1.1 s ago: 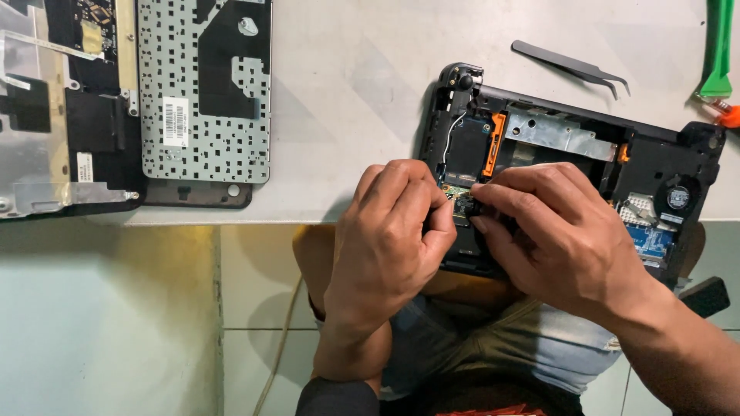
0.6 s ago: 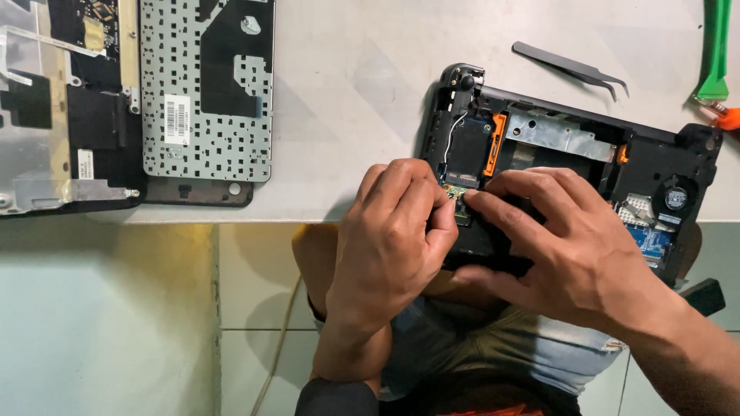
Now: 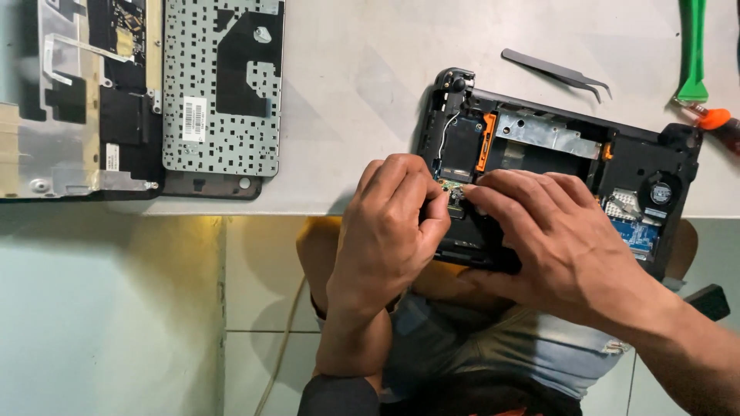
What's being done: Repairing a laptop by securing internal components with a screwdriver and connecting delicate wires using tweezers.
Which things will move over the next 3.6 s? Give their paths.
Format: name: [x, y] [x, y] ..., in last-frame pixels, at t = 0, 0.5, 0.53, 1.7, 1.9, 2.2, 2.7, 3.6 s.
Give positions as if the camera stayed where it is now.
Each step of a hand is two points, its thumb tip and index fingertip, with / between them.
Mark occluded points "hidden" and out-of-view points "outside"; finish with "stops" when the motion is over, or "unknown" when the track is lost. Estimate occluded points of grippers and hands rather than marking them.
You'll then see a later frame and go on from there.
left hand: [431, 184]/[427, 198] [428, 188]/[428, 199] [429, 188]/[429, 199] [431, 206]/[431, 196] [448, 231]/[452, 184] [438, 228]/[425, 190] [434, 170]/[407, 153] [438, 259]/[378, 219]
right hand: [463, 276]/[472, 189] [465, 264]/[461, 183] [466, 264]/[460, 183] [484, 300]/[506, 184] [607, 308]/[681, 229] [663, 308]/[723, 263] [637, 324]/[657, 290] [612, 317]/[630, 271]

